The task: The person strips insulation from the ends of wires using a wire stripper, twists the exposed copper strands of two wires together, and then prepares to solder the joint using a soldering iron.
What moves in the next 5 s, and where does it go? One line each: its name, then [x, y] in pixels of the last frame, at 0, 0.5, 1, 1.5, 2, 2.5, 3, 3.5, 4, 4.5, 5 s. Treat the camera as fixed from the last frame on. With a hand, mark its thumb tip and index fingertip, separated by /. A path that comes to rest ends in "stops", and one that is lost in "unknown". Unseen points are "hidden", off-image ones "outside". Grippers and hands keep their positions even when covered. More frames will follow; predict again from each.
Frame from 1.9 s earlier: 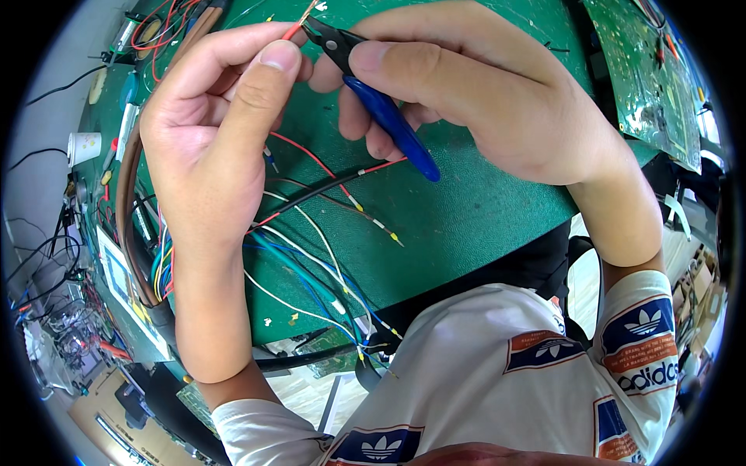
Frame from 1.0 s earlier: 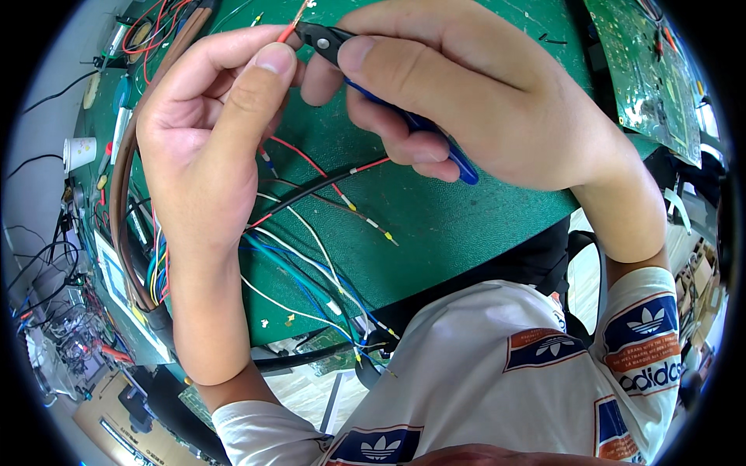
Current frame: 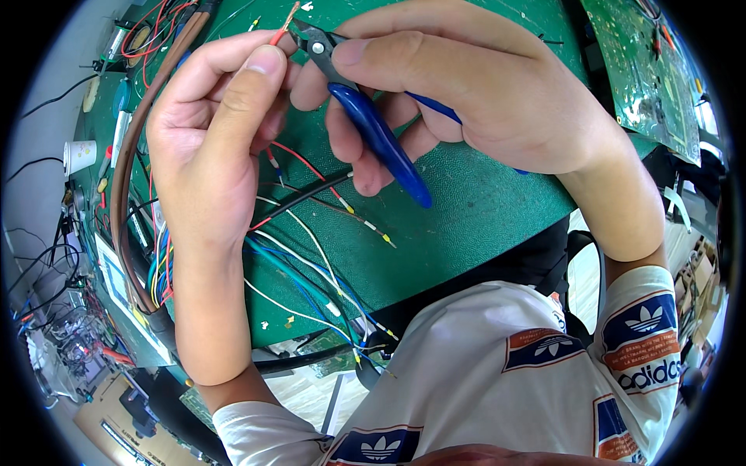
blue-handled wire cutters: [361, 103] [369, 102] [377, 102] [377, 103] [347, 54] [378, 74] [412, 45] [430, 40] [379, 21] [371, 27] [383, 22]
short red wire: [277, 37] [289, 40] [293, 41] [293, 42] [296, 47] [262, 37] [309, 56] stops
red wire with black sleeve: [347, 176] [347, 176] [347, 176] [347, 176] [347, 176] [347, 176] [347, 176] [381, 155] [222, 75] [198, 122] [212, 88]
left hand: [262, 60]/[285, 39] [279, 65]/[291, 42] [279, 63]/[295, 44] [275, 65]/[296, 43] [289, 73]/[289, 42] [247, 52]/[272, 31] [288, 51]/[280, 3] [351, 161]/[355, 142] [273, 69]/[274, 74] [301, 73]/[287, 88] [270, 62]/[259, 83]
right hand: [362, 75]/[375, 121] [370, 71]/[381, 118] [372, 67]/[381, 119] [374, 64]/[382, 117] [372, 59]/[384, 118] [362, 5]/[339, 77] outside outside [330, 53]/[327, 44] [301, 64]/[308, 64] [319, 39]/[326, 63]

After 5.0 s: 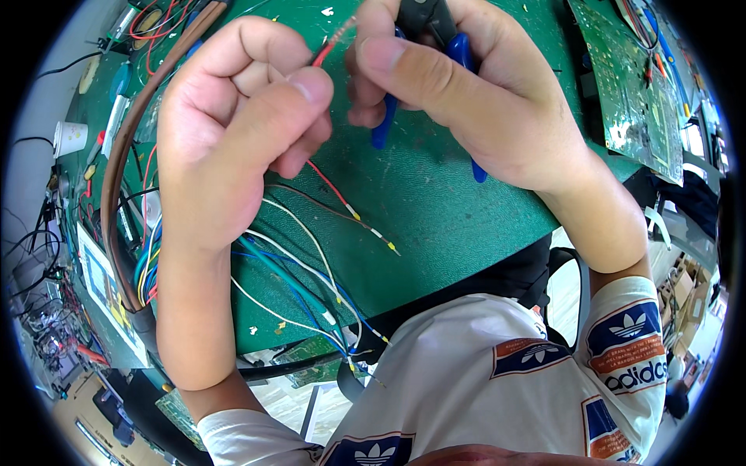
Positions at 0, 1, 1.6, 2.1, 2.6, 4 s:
blue-handled wire cutters: [429, 40] [394, 149] [413, 151] [389, 81] [412, 111] [396, 141]
red wire with black sleeve: [322, 56] [356, 69] [353, 80] [372, 73] [334, 49] [358, 62]
left hand: [317, 56]/[295, 76] [313, 77]/[307, 66] [310, 85]/[306, 81] [332, 71]/[331, 58] [305, 48]/[314, 49] [310, 67]/[310, 64]
right hand: [371, 44]/[366, 68] [349, 106]/[340, 149] [349, 107]/[354, 158] [378, 134]/[380, 168] [362, 80]/[351, 136] [363, 85]/[357, 127]

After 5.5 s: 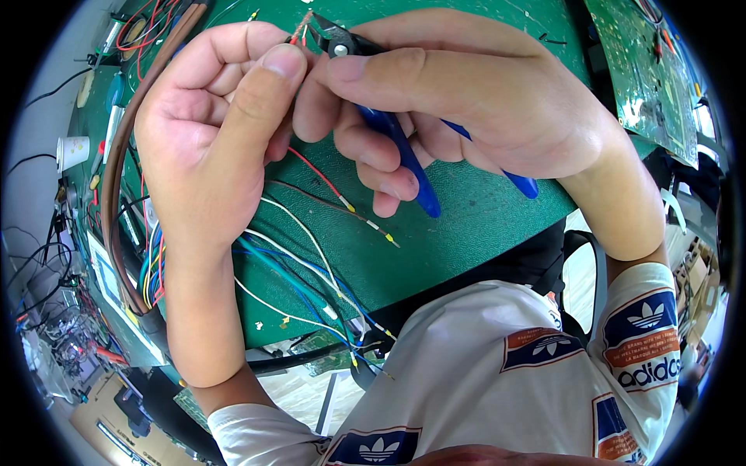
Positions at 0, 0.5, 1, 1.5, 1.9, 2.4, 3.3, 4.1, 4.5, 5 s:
blue-handled wire cutters: hidden hidden hidden [387, 126] [388, 133] [402, 129] [473, 1] stops
short red wire: [304, 42] [304, 42] [304, 42] [304, 42] [304, 42] [304, 42] [304, 42] [314, 30] [409, 109] [371, 87]
red wire with black sleeve: [294, 41] [300, 47] [290, 37] [282, 40] [294, 53] [298, 54] [250, 19] [246, 7] [347, 105] [334, 99]
left hand: [282, 45]/[294, 36] [286, 49]/[297, 41] [277, 49]/[293, 42] [257, 42]/[300, 49] [269, 52]/[303, 60] [275, 59]/[303, 71] [242, 35]/[258, 30] [237, 25]/[254, 20] [322, 121]/[319, 110] [311, 118]/[311, 102]

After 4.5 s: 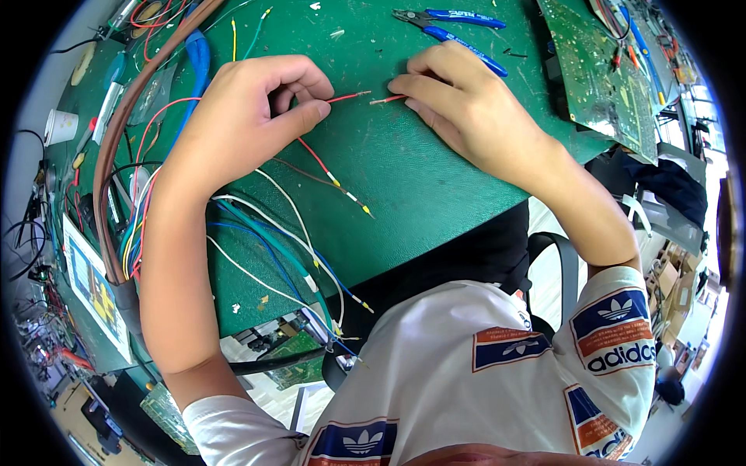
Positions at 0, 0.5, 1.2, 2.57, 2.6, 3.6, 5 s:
short red wire: [394, 99] [365, 80] [354, 75] hidden hidden hidden hidden
red wire with black sleeve: [338, 99] [327, 93] [319, 94] hidden hidden hidden [321, 107]
left hand: [315, 111]/[313, 101] [305, 108]/[307, 94] [295, 107]/[312, 92] [338, 114]/[336, 107] [338, 116]/[337, 108] [339, 118]/[342, 107] [336, 110]/[332, 97]
right hand: [419, 109]/[408, 93] [389, 85]/[374, 72] [377, 83]/[359, 75] [375, 106]/[373, 99] [375, 106]/[373, 100] [377, 114]/[377, 98] [374, 105]/[367, 90]

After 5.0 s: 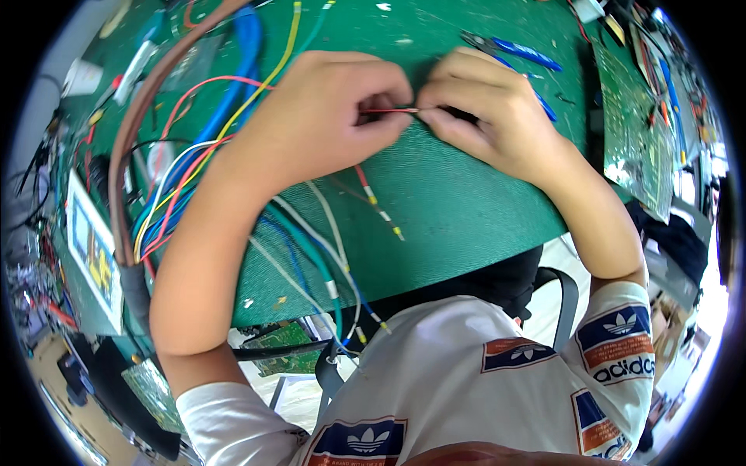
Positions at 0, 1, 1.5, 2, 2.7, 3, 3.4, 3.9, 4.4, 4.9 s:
short red wire: hidden [426, 104] [427, 101] [442, 100] [446, 100] [432, 100] [440, 100] [443, 99] [446, 98] [452, 98]
left hand: [399, 117]/[398, 102] [368, 101]/[374, 94] [368, 105]/[374, 97] [369, 104]/[374, 95] [365, 104]/[371, 98] [364, 106]/[372, 97] [363, 105]/[372, 98] [364, 107]/[372, 96] [368, 107]/[378, 95] [372, 107]/[385, 94]
right hand: [437, 120]/[435, 105] [449, 108]/[448, 93] [447, 103]/[451, 92] [446, 112]/[446, 91] stops

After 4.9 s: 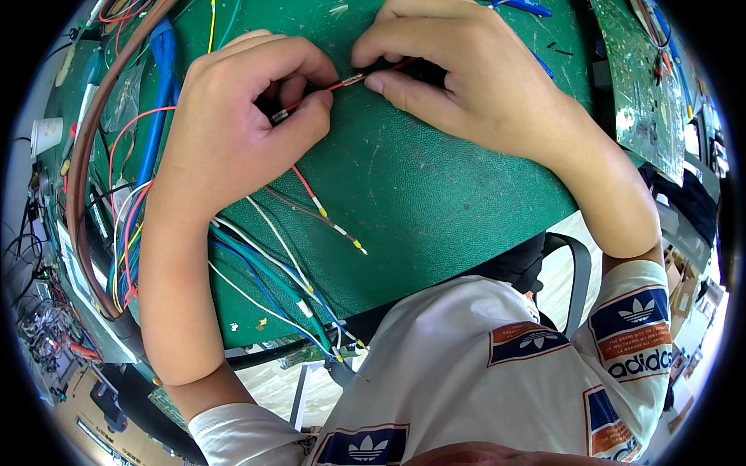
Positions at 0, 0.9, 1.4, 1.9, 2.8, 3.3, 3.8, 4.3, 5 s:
short red wire: [399, 65] [408, 61] [404, 64] [350, 86] [357, 82] [350, 81] [359, 77] [359, 80] [360, 83]
red wire with black sleeve: [335, 87] [334, 79] [345, 86] [346, 95] [347, 94] [343, 91] [354, 85] [332, 84] [355, 105]
left hand: [306, 97]/[317, 78] [309, 95]/[310, 83] [322, 107]/[320, 88] [325, 109]/[317, 93] [312, 107]/[310, 95] [303, 110]/[297, 93] [312, 98]/[310, 81] [308, 104]/[303, 88] [315, 108]/[317, 87]
right hand: [389, 80]/[375, 58] [384, 83]/[373, 58] [381, 83]/[372, 63] [388, 95]/[382, 87] [388, 95]/[372, 107] [395, 79]/[375, 55] [400, 93]/[393, 86] [398, 62]/[386, 45] [395, 91]/[386, 108]

